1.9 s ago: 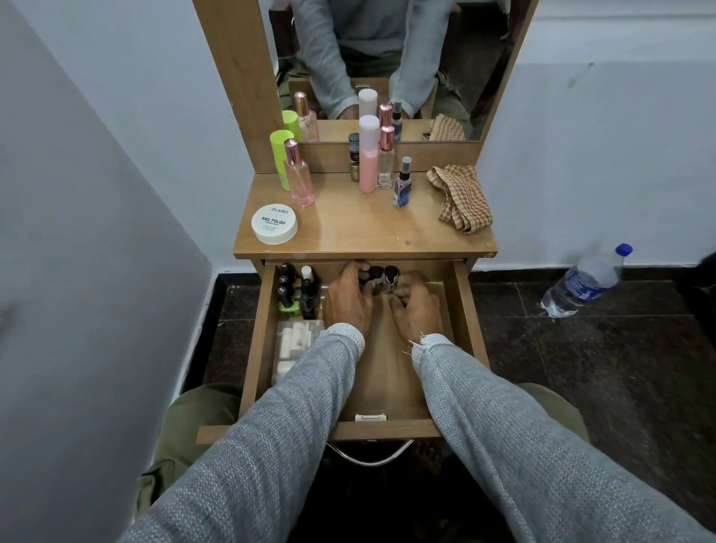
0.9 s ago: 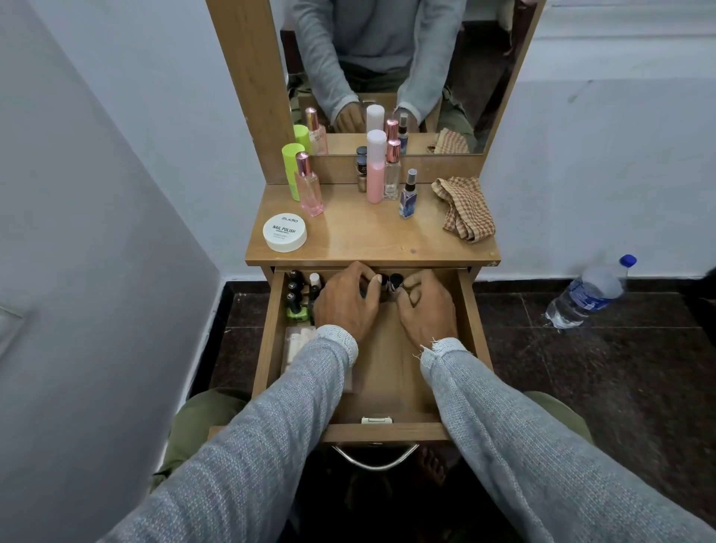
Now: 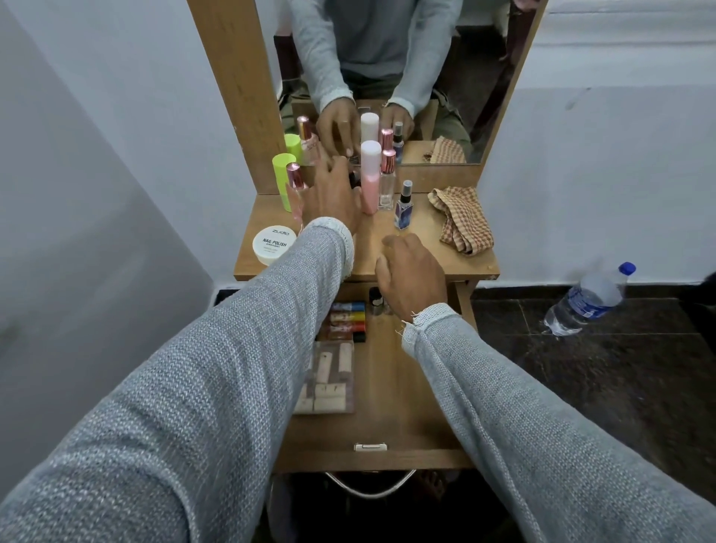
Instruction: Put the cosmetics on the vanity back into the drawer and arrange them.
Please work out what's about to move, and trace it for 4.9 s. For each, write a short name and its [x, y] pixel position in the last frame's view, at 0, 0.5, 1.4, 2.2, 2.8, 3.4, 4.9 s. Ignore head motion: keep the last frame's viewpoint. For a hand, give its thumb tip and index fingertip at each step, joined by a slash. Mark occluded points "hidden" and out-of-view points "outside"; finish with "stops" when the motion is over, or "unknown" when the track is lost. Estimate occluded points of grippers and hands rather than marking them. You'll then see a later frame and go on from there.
small glass bottle with dark grey cap: [354, 181] [350, 183] [387, 325] [414, 326] [414, 318] [412, 307] [405, 300]
left hand: [354, 191]/[347, 175] [347, 183]/[348, 176] [384, 332]/[380, 309] [370, 352]/[372, 341] [371, 354]/[373, 342] [372, 351]/[374, 339] [379, 317]/[365, 291]
right hand: [385, 255]/[386, 246] [384, 256]/[387, 248] [380, 339]/[386, 330] [404, 333]/[414, 321] [405, 322]/[417, 312] [404, 315]/[415, 299] [399, 320]/[414, 301]

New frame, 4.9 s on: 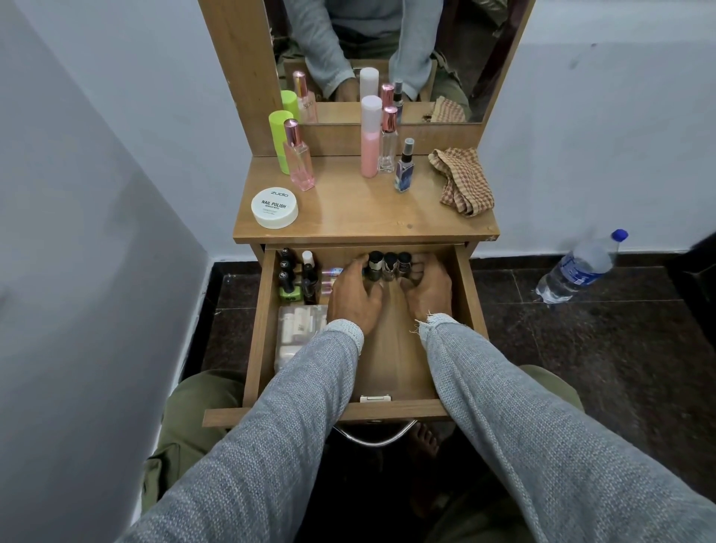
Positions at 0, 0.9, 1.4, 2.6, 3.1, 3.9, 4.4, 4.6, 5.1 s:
small blue spray bottle: [404, 167] [404, 167] [404, 167] [404, 167] [409, 164] [424, 269] [419, 270] stops
left hand: [379, 280]/[365, 254] [378, 283]/[365, 257] [376, 285]/[365, 260] [340, 225]/[348, 190] [343, 223]/[348, 192] [347, 239]/[352, 207] stops
right hand: [398, 284]/[413, 265] [394, 278]/[416, 261] [393, 281]/[413, 265] [398, 180]/[416, 163] [402, 177]/[416, 172] [413, 279]/[428, 283] [410, 279]/[422, 284] [413, 276]/[423, 276] [420, 275]/[424, 273]

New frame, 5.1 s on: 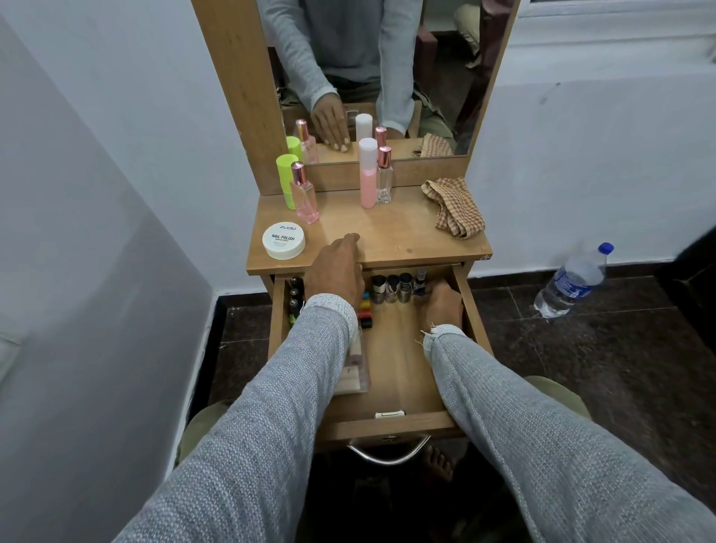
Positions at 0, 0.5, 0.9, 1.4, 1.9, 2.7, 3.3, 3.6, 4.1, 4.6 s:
lime green bottle: [286, 180] [286, 180] [286, 180] [286, 180] [286, 180] [286, 180] [289, 176] [291, 181] [287, 183] [273, 175]
left hand: [352, 265]/[356, 237] [351, 266]/[355, 236] [353, 266]/[355, 236] [354, 268]/[355, 236] [355, 263]/[355, 236] [346, 256]/[352, 222] [276, 168]/[286, 157] [311, 181]/[298, 178] [285, 182]/[286, 160] [277, 173]/[263, 148]
right hand: [422, 296]/[426, 293] [422, 299]/[426, 295] [420, 300]/[426, 295] [417, 289]/[432, 280] [394, 235]/[400, 236] [398, 191]/[405, 164] [378, 178]/[381, 167] [324, 201]/[331, 180] [318, 192]/[318, 188] [316, 196]/[324, 178]

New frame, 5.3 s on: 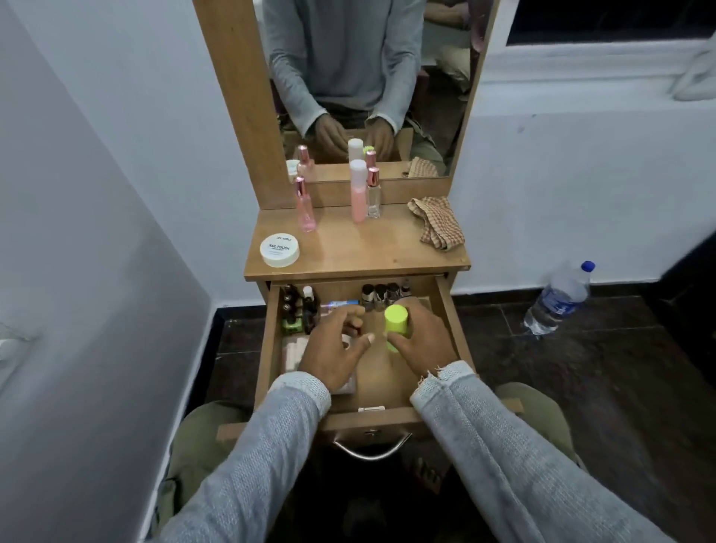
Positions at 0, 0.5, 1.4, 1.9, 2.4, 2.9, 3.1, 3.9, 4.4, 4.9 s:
lime green bottle: [396, 326] [410, 316] [421, 300] [420, 293] stops
pink perfume bottle with metallic cap: [304, 206] [304, 206] [304, 206] [304, 206] [304, 206] [304, 206] [304, 206] [307, 205] [333, 227] [370, 333]
clear perfume bottle with metallic cap: [374, 194] [374, 194] [374, 194] [374, 194] [374, 194] [374, 194] [374, 194] [374, 191] [389, 205] [397, 332]
left hand: [371, 338]/[365, 313] [369, 351]/[366, 334] [370, 350]/[367, 332] [371, 351]/[367, 332] [370, 349]/[368, 330] [313, 234]/[315, 225] [298, 216]/[289, 196] [308, 210]/[305, 177] [343, 227]/[326, 191] [380, 335]/[369, 297]
right hand: [385, 334]/[392, 314] [404, 326]/[411, 297] [401, 337]/[417, 321] [398, 332]/[414, 316] [393, 323]/[404, 310] [360, 252]/[362, 244] [370, 230]/[374, 217] [368, 202]/[371, 164] [392, 209]/[389, 171] [395, 329]/[385, 293]

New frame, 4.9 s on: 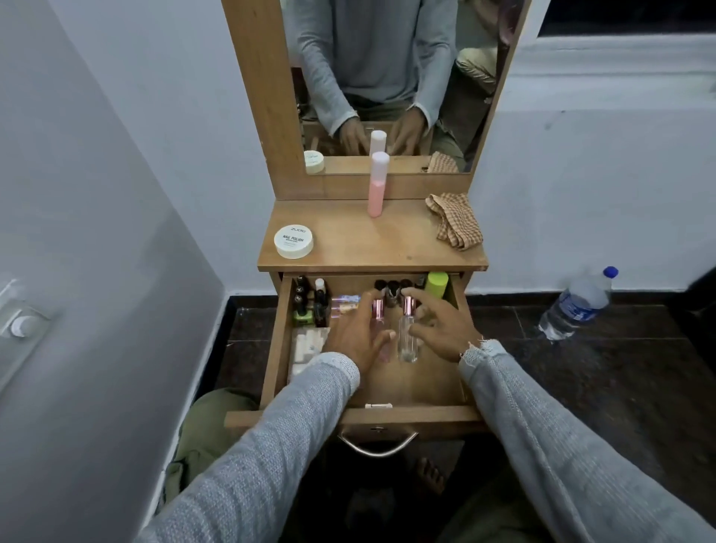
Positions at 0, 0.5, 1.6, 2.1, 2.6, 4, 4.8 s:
pink perfume bottle with metallic cap: [381, 329] [388, 344] [389, 349] [387, 350] [384, 338] [382, 331] [380, 328]
clear perfume bottle with metallic cap: [408, 330] [403, 350] [404, 351] [402, 344] [400, 337] stops
left hand: [392, 332]/[382, 293] [395, 345]/[389, 319] [384, 343]/[382, 325] [383, 370]/[386, 323] [374, 350]/[385, 315] [380, 351]/[384, 314] [380, 325]/[385, 306]
right hand: [407, 327]/[398, 290] [413, 354]/[396, 322] [408, 350]/[401, 336] unknown

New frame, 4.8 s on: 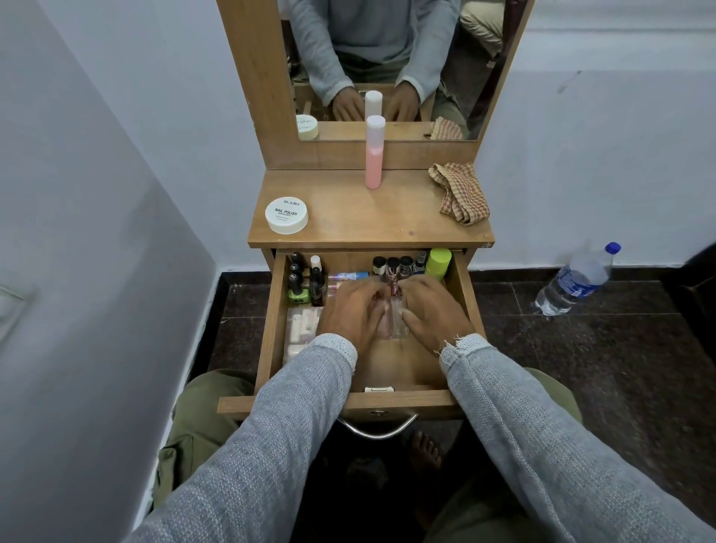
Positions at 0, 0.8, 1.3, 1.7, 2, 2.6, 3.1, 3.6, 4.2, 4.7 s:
pink bottle with white cap: [374, 152] [372, 148] [382, 189] [398, 271] [408, 308] [421, 316] [422, 318] [419, 318] [420, 320] [411, 329]
left hand: [379, 304]/[384, 283] [353, 236]/[346, 193] [346, 236]/[347, 200] [394, 274]/[393, 276] [407, 308]/[403, 315] [379, 330]/[387, 314] [377, 332]/[380, 311] [374, 332]/[379, 327] [376, 332]/[379, 321] [372, 315]/[376, 296]
right hand: [403, 309]/[400, 279] [365, 149]/[377, 110] [388, 185]/[398, 150] [403, 259]/[400, 229] [410, 305]/[412, 287] [420, 309]/[427, 297] [415, 326]/[425, 301] [416, 348]/[418, 300] [417, 348]/[418, 300] [414, 322]/[418, 290]

